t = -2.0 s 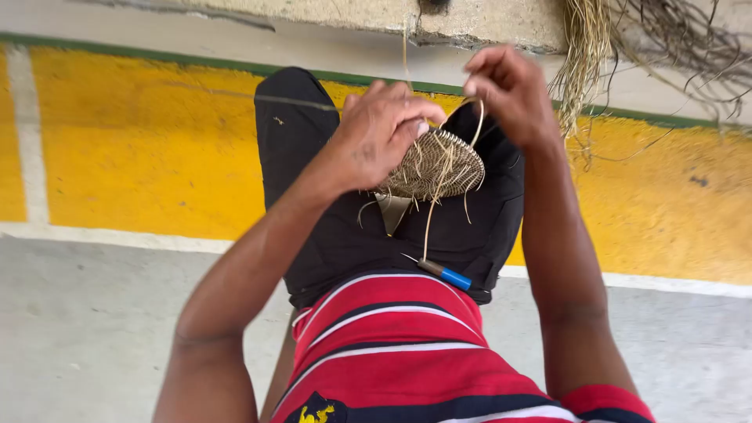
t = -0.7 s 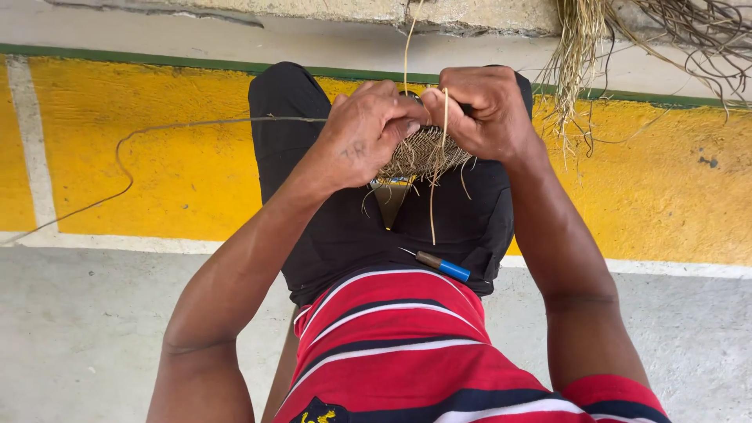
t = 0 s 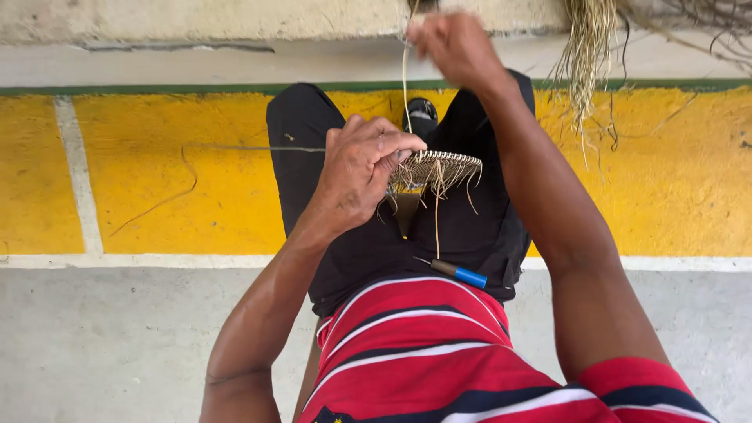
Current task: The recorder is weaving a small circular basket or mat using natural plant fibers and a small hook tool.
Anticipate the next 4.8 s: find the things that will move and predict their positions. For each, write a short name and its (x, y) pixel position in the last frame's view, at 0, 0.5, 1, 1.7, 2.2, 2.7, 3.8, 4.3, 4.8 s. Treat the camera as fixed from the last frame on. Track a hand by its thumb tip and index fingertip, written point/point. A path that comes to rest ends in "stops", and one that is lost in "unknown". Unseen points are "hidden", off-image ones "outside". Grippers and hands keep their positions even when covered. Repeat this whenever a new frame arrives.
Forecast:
round woven fiber basket: (414, 168) (420, 162) (408, 158) (405, 146) (403, 146) (404, 148) (410, 144) (393, 171) (395, 170)
pale weaving fiber strand: (405, 65) (411, 97) (411, 82) (409, 51) (410, 53) (412, 51) (526, 130) (476, 221) (437, 101)
left hand: (397, 155)/(423, 144) (410, 139)/(425, 136) (402, 117)/(414, 112) (394, 122)/(410, 111) (399, 124)/(412, 115) (399, 125)/(412, 116) (395, 125)/(415, 115) (405, 150)/(432, 145) (406, 159)/(439, 150)
right hand: (415, 29)/(427, 50) (399, 55)/(425, 76) outside (473, 108)/(478, 94) (473, 97)/(477, 84) (468, 91)/(474, 78) (440, 124)/(437, 105) (431, 150)/(422, 145) (459, 68)/(450, 69)

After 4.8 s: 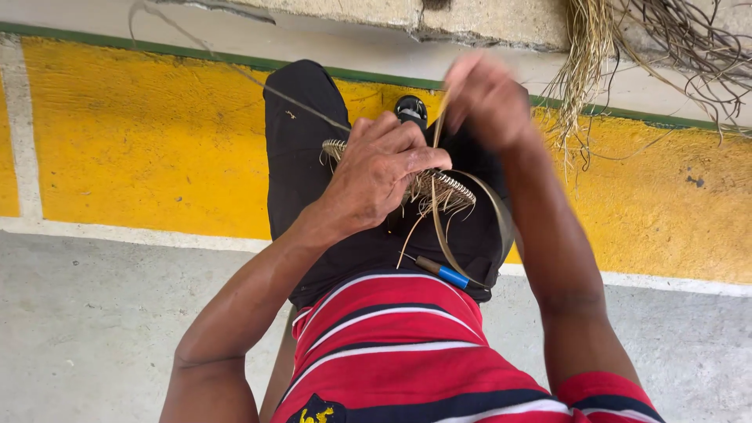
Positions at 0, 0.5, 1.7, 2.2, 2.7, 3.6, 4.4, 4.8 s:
round woven fiber basket: (402, 176) (415, 115) (400, 148) (397, 142) (400, 144) (400, 139) (401, 139) (411, 140)
pale weaving fiber strand: (444, 112) (523, 46) (442, 71) (446, 61) (460, 82) (499, 20) (514, 28) (510, 198)
left hand: (413, 166)/(449, 161) (455, 44)/(465, 54) (419, 117)/(438, 120) (420, 113)/(435, 119) (423, 109)/(431, 114) (418, 107)/(435, 107) (411, 110)/(437, 106) (412, 121)/(444, 113)
right hand: (469, 82)/(461, 81) (480, 32)/(486, 50) (457, 72)/(440, 104) outside/(472, 20) (698, 2)/outside (459, 122)/(471, 114) (435, 124)/(446, 120) (441, 104)/(434, 101)

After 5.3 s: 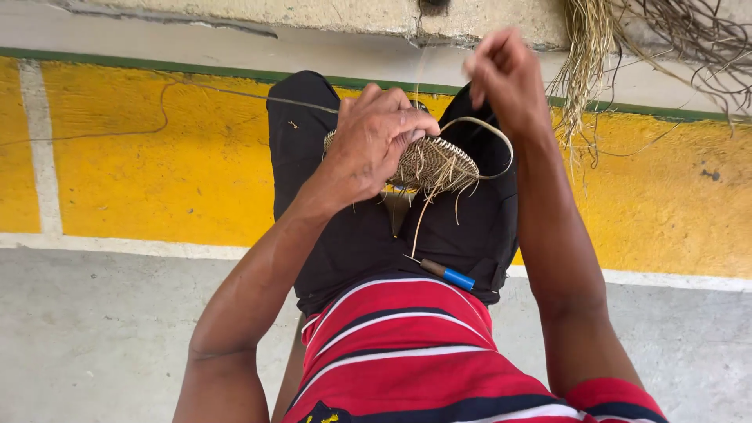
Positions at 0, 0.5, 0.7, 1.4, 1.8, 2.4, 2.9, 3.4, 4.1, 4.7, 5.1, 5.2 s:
pale weaving fiber strand: (499, 133) (478, 76) (481, 83) (445, 73) (415, 84) (416, 81) (452, 61) (467, 55) (500, 245) (504, 165) (394, 79) (387, 75)
left hand: (413, 137)/(436, 134) (428, 101)/(427, 105) (425, 107)/(426, 110) (408, 141)/(431, 143) (408, 146)/(433, 143) (405, 139)/(424, 139) (403, 133)/(419, 132) (394, 137)/(422, 128) (399, 156)/(431, 142) (407, 153)/(428, 145) stops
right hand: (465, 63)/(475, 61) (454, 56)/(472, 84) (449, 72)/(475, 105) (454, 24)/(462, 54) (426, 102)/(420, 118) (416, 0)/(427, 29) (619, 39)/(653, 17) (449, 139)/(459, 131) (424, 145)/(418, 140) (423, 109)/(415, 123) (436, 46)/(429, 86) (430, 90)/(418, 120)

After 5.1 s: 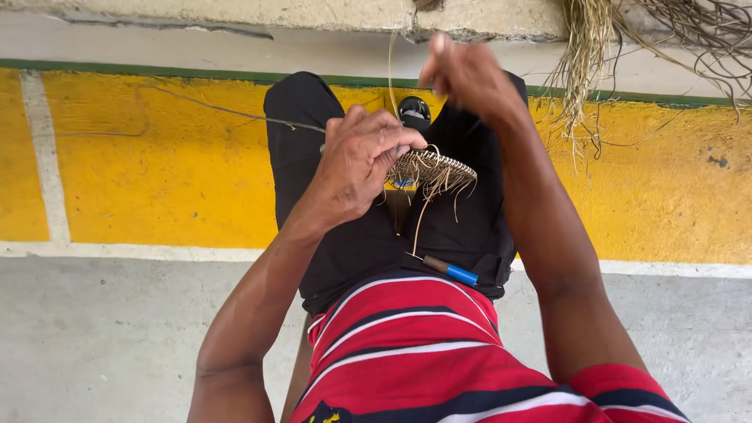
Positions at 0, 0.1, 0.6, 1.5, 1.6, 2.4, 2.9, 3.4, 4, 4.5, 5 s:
round woven fiber basket: (404, 167) (402, 175) (411, 167) (410, 154) (410, 151) (408, 149) (408, 149) (410, 152) (419, 158) (411, 141) (415, 153)
pale weaving fiber strand: (391, 76) (383, 74) (410, 80) (436, 50) (443, 42) (453, 45) (455, 48) (463, 63) (477, 110) (491, 42) (486, 78)
left hand: (398, 155)/(423, 147) (400, 153)/(424, 146) (406, 151)/(429, 146) (404, 123)/(418, 118) (402, 123)/(419, 118) (401, 122)/(420, 116) (400, 124)/(421, 116) (403, 126)/(422, 120) (410, 133)/(435, 125) (436, 65)/(448, 67) (408, 110)/(411, 100)
right hand: (433, 41)/(428, 82) (427, 88)/(416, 118) (411, 104)/(410, 126) unknown

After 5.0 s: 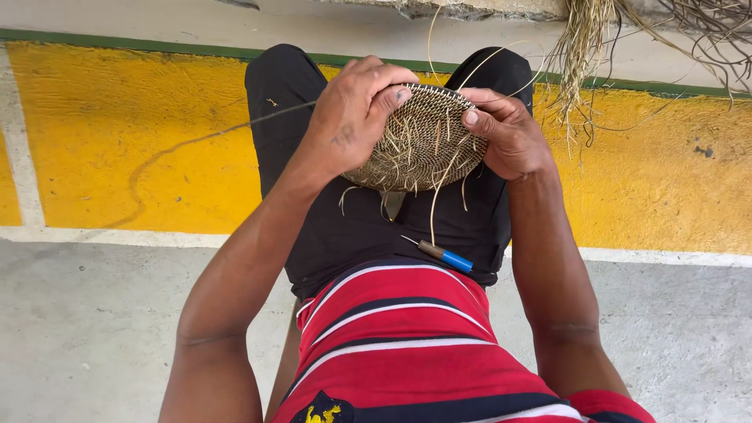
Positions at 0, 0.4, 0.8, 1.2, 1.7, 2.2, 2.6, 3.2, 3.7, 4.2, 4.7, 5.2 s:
round woven fiber basket: (414, 136) (425, 151) (428, 164) (422, 149) (411, 152) (410, 136) (413, 163) (424, 181) (415, 178) (417, 176) (417, 170) (413, 164)
pale weaving fiber strand: (488, 58) (500, 53) (504, 70) (497, 50) (496, 61) (495, 27) (495, 61) (489, 154) (415, 68) (416, 79) (414, 103) (485, 94)
left hand: (409, 89)/(412, 80) (434, 117)/(441, 100) (428, 133)/(439, 118) (425, 106)/(438, 95) (426, 114)/(442, 102) (447, 67)/(431, 69) (441, 122)/(437, 119) (427, 162)/(447, 163) (419, 165)/(445, 162) (418, 157)/(443, 155) (419, 153)/(442, 154) (423, 129)/(429, 132)
right hand: (468, 114)/(457, 95) (466, 134)/(460, 112) (469, 147)/(462, 143) (463, 111)/(460, 115) (466, 113)/(471, 114) (470, 82)/(468, 91) (459, 84)/(465, 102) (454, 134)/(447, 153) (428, 71)/(433, 93) (428, 122)/(423, 152) (414, 52)/(432, 78) outside

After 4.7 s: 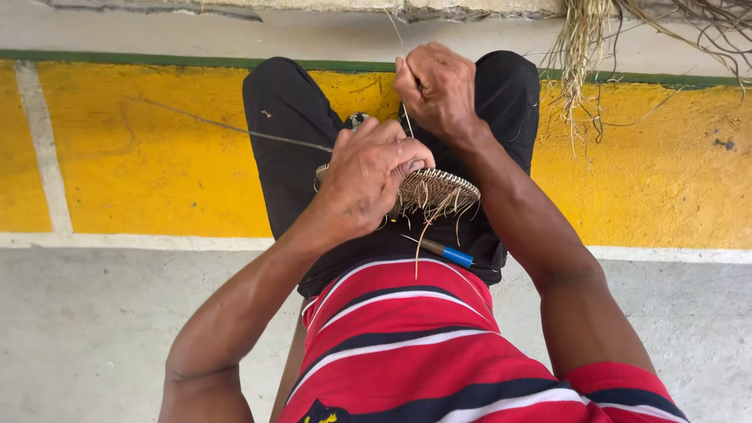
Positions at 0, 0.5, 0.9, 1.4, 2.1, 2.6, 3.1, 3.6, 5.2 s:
round woven fiber basket: (405, 189) (402, 182) (400, 176) (395, 175) (396, 148) (400, 154) (390, 144) stops
pale weaving fiber strand: (405, 112) (476, 108) (437, 76) (443, 77) (517, 262) (415, 168) (499, 163) (443, 75) (471, 93)
left hand: (408, 171)/(432, 172) (411, 147)/(418, 148) (408, 153)/(420, 152) (408, 154)/(421, 153) (407, 173)/(431, 168) (401, 180)/(417, 173) (424, 146)/(441, 145) (409, 144)/(430, 142) (399, 125)/(413, 126)
right hand: (404, 58)/(424, 84) (537, 1)/(543, 0) (444, 156)/(453, 123) (422, 171)/(429, 158) (436, 150)/(422, 143) (421, 116)/(415, 113) (467, 125)/(447, 137) (449, 10)/(454, 38) outside

